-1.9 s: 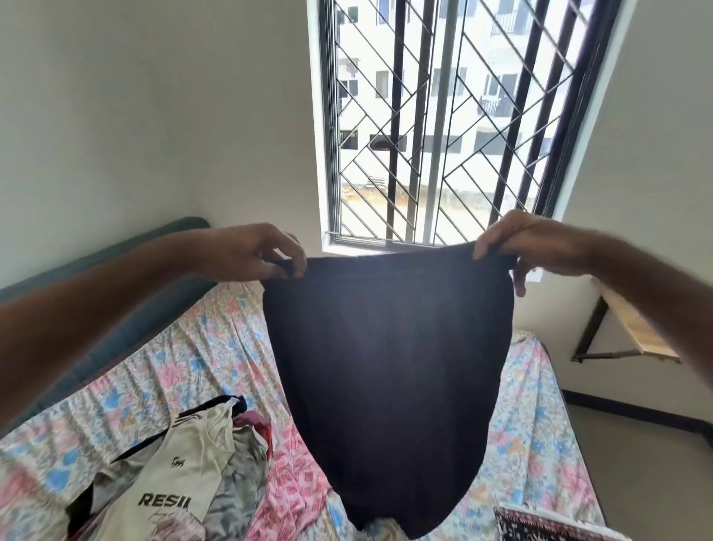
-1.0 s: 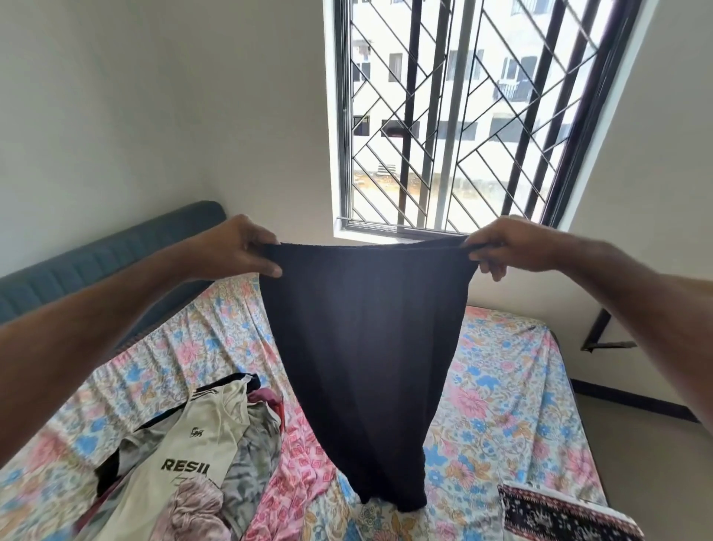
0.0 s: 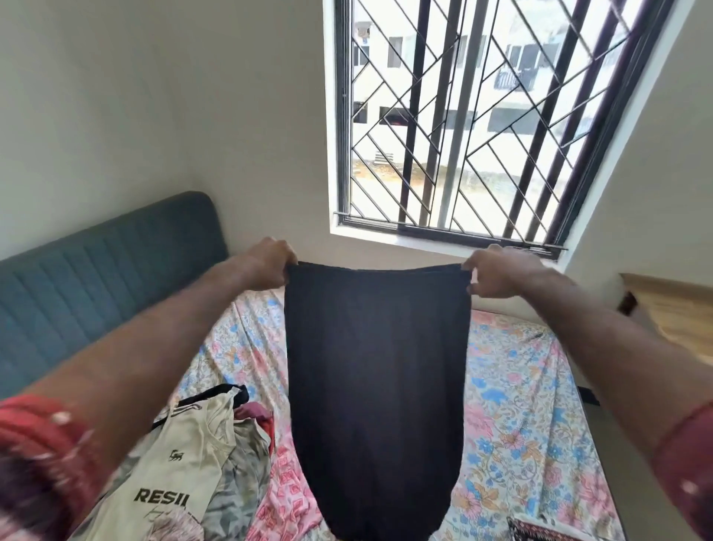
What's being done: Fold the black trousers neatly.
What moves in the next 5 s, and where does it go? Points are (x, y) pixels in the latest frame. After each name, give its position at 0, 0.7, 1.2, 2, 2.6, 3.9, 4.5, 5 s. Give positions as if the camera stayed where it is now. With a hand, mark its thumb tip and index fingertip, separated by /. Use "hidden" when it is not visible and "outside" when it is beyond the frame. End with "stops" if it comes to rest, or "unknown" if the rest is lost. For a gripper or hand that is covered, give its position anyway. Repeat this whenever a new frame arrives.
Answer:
black trousers: (377, 396) (371, 295) (364, 481) outside outside (377, 510) (372, 476) (374, 481)
left hand: (284, 278)/(293, 271) (267, 253)/(277, 249) outside outside outside (384, 482)/(380, 460) (389, 436)/(385, 403) (390, 437)/(386, 403)
right hand: (461, 282)/(463, 268) (491, 262)/(474, 252) outside outside outside (448, 497)/(451, 500) (414, 410)/(425, 409) (448, 404)/(451, 408)

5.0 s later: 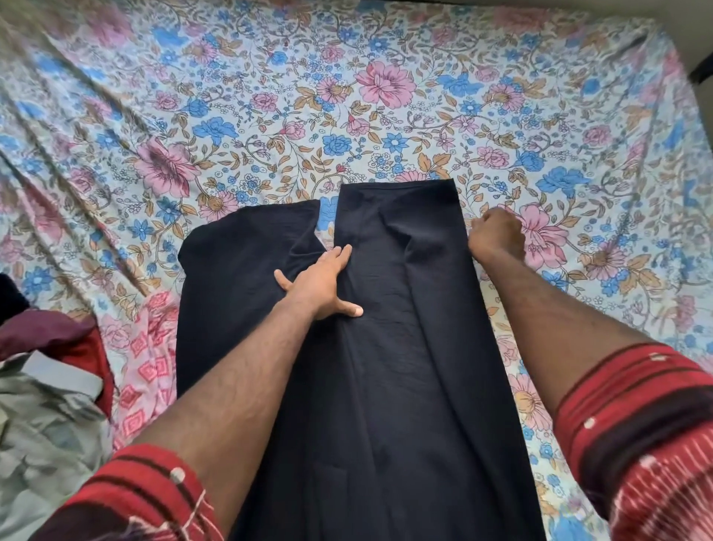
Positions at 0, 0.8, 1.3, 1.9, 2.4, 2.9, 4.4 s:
black trousers: (345, 385) (351, 403) (361, 469) (374, 517) outside outside outside
left hand: (364, 311)/(347, 243) (364, 305)/(347, 243) (390, 403)/(375, 352) outside outside outside outside
right hand: (475, 218)/(480, 224) (476, 255)/(487, 265) (509, 387)/(525, 399) outside outside outside outside

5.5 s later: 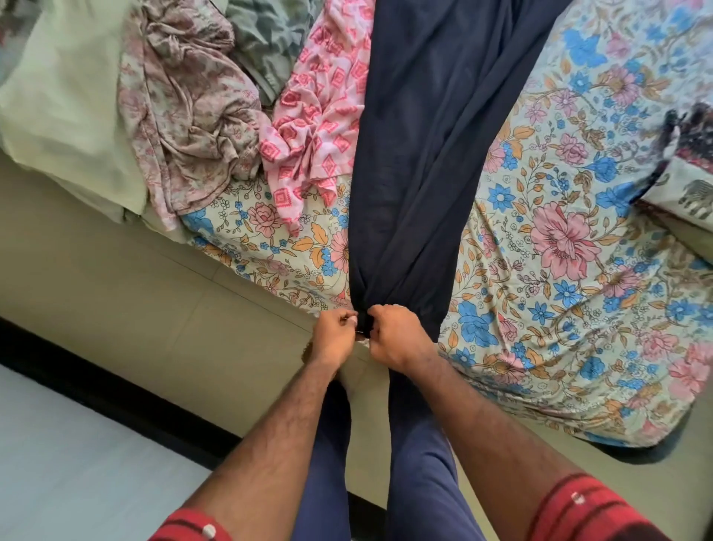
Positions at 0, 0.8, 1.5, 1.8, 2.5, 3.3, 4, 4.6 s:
black trousers: (423, 134) (454, 78) (459, 39) (450, 53) (460, 8) (431, 5) (430, 59) (432, 75)
left hand: (353, 319)/(359, 315) (444, 108)/(441, 99) outside outside outside (389, 25)/(379, 18) (399, 79)/(381, 81) (367, 116)/(363, 123)
right hand: (374, 332)/(372, 324) (474, 127)/(480, 111) outside outside outside outside (374, 112)/(373, 103) (378, 171)/(369, 168)

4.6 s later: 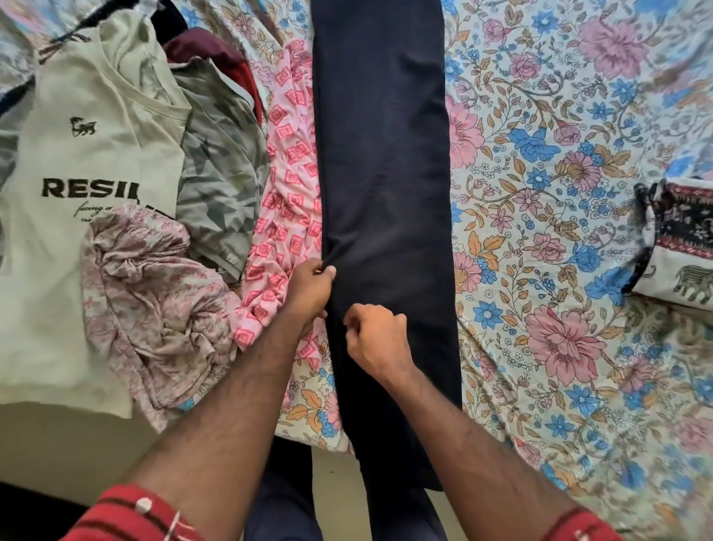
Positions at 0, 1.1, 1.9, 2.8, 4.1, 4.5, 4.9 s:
black trousers: (388, 223) (392, 266) (395, 290) (403, 300) (396, 276) (398, 283) (398, 284)
left hand: (333, 270)/(331, 278) (369, 428)/(352, 416) (399, 500)/(386, 467) (379, 515)/(392, 485) (352, 442)/(342, 415) (334, 443)/(334, 407) (350, 444)/(356, 397)
right hand: (355, 327)/(346, 324) (448, 488)/(419, 442) (473, 480)/(433, 441) (454, 512)/(427, 472) (455, 446)/(462, 396) (467, 446)/(471, 404) (456, 445)/(454, 399)

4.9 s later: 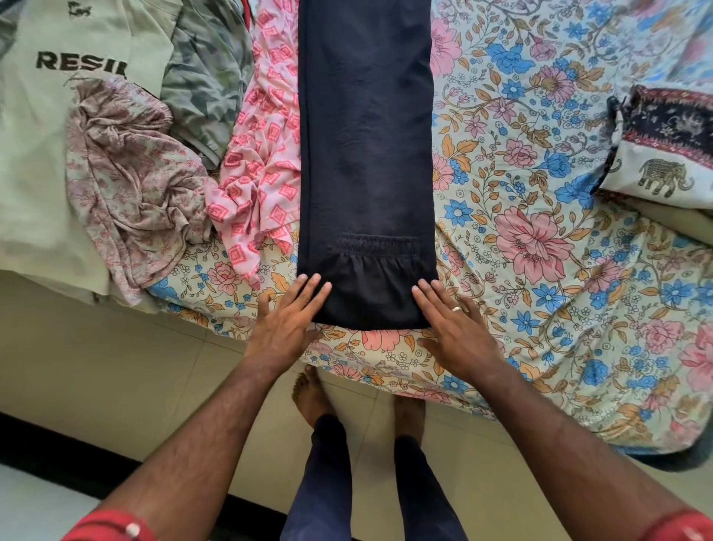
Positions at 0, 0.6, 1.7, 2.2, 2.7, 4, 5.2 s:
black trousers: (367, 162) (365, 150) (360, 165) (361, 165) (363, 166) (366, 215) (366, 189)
left hand: (317, 331)/(324, 281) (295, 307)/(321, 288) (300, 282)/(285, 286) (300, 315)/(300, 308) (277, 320)/(275, 318) (295, 368)/(309, 361) (308, 309)/(298, 306)
right hand: (422, 335)/(419, 284) (454, 310)/(421, 287) (407, 293)/(420, 287) (427, 316)/(432, 315) (457, 305)/(456, 304) (449, 357)/(436, 328) (431, 295)/(437, 288)

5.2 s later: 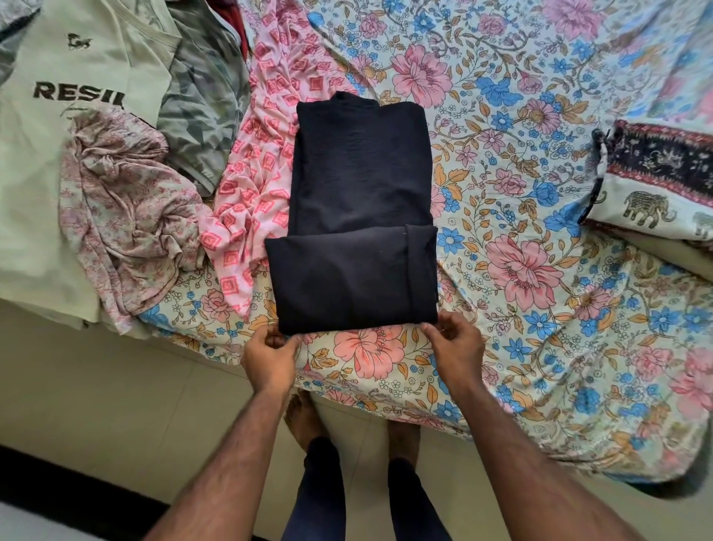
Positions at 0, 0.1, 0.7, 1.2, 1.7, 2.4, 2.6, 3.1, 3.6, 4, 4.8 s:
black trousers: (359, 218) (358, 219) (362, 222) (360, 217) (355, 279) (364, 213) (362, 218) (374, 223) (485, 217) outside outside
left hand: (301, 337)/(291, 334) (293, 334)/(291, 331) (296, 349)/(286, 315) (312, 317)/(317, 306) (296, 386)/(298, 385) (291, 191)/(277, 191) (318, 229)/(281, 234) (341, 221)/(324, 229) (463, 209)/(449, 203) (698, 113)/(656, 75) (615, 141)/(602, 135)
right hand: (423, 323)/(429, 316) (430, 321)/(430, 317) (436, 344)/(451, 300) (428, 310)/(407, 274) (426, 378)/(417, 361) (444, 196)/(466, 197) (414, 215)/(439, 227) (407, 226)/(420, 217) (535, 217)/(552, 183) outside (695, 157)/(708, 153)

